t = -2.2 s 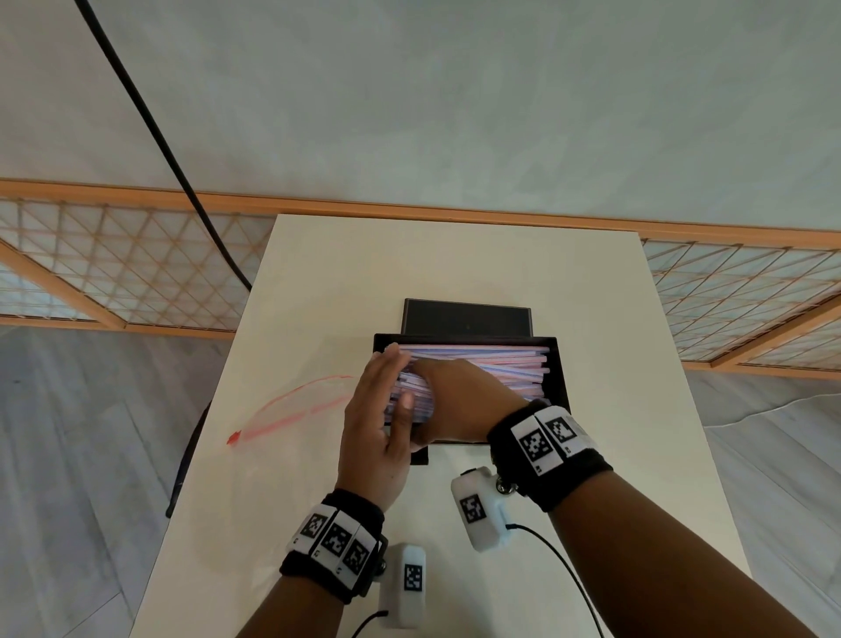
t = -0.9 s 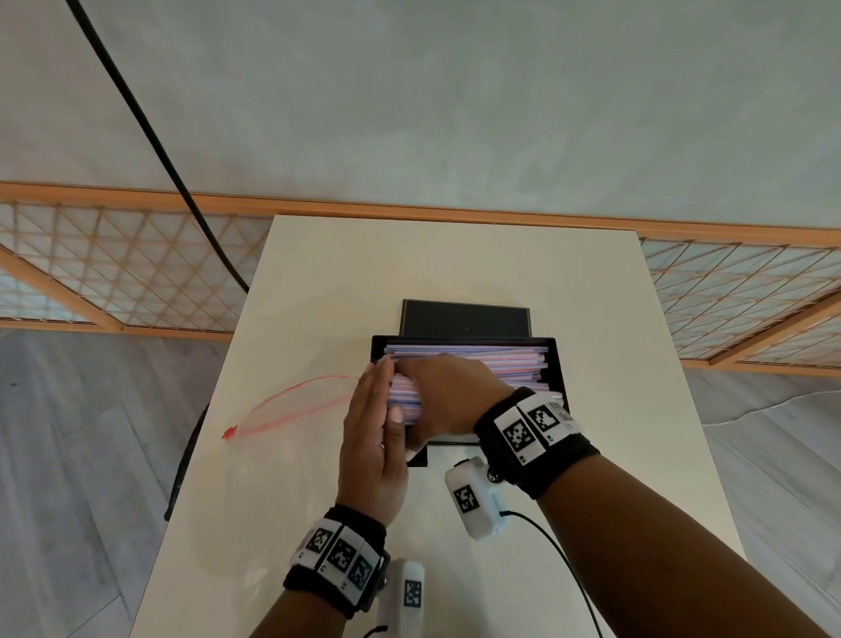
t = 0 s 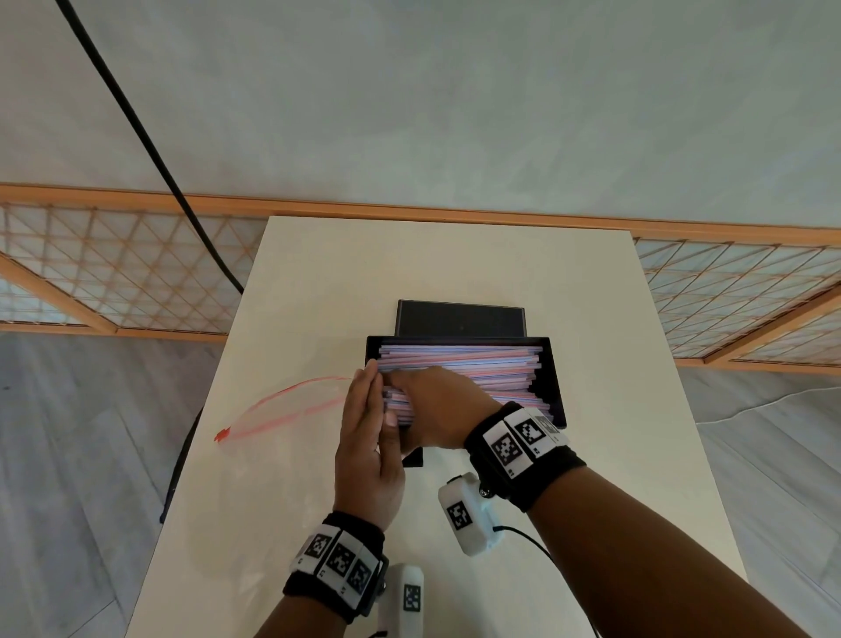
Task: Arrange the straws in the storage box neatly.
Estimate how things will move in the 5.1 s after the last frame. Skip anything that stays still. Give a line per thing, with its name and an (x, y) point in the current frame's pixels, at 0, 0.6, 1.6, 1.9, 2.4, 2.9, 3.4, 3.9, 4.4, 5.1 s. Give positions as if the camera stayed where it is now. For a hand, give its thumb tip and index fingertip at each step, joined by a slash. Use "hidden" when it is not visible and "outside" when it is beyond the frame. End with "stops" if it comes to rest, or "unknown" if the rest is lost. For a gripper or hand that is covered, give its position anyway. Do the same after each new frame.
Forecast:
bundle of pink and blue straws: (461, 378) (456, 383) (457, 384) (455, 387) (455, 383) (455, 376) (459, 387) (458, 389) (455, 394) (458, 381)
left hand: (384, 413)/(378, 374) (375, 408)/(370, 374) (411, 407)/(416, 354) (401, 407)/(423, 351) (396, 400)/(419, 363) (409, 394)/(413, 349) (424, 399)/(425, 355) (420, 404)/(411, 381) (403, 418)/(415, 383) (449, 408)/(425, 351)
right hand: (394, 447)/(384, 396) (412, 440)/(405, 372) (494, 405)/(486, 349) (495, 412)/(481, 351) (499, 406)/(489, 372) (463, 404)/(479, 354) (495, 387)/(492, 360) (500, 398)/(496, 371) (491, 418)/(480, 377) (471, 406)/(486, 355)

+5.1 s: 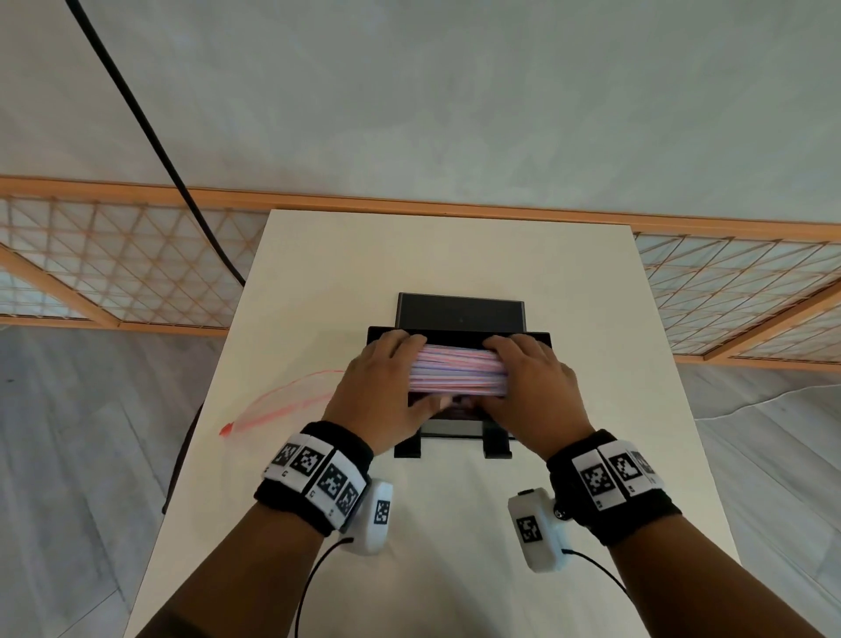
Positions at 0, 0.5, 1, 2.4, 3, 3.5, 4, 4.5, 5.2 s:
left hand: (448, 397)/(425, 341) (414, 400)/(412, 412) (420, 379)/(416, 384) (432, 392)/(418, 342) (413, 386)/(415, 385) (434, 391)/(418, 354) (389, 353)/(405, 350) (377, 350)/(393, 332) (353, 338)/(365, 316)
right hand: (470, 396)/(485, 346) (495, 397)/(482, 383) (498, 386)/(489, 369) (454, 398)/(484, 342) (495, 389)/(489, 375) (476, 397)/(490, 353) (506, 373)/(513, 357) (543, 353)/(529, 342) (567, 360)/(555, 331)

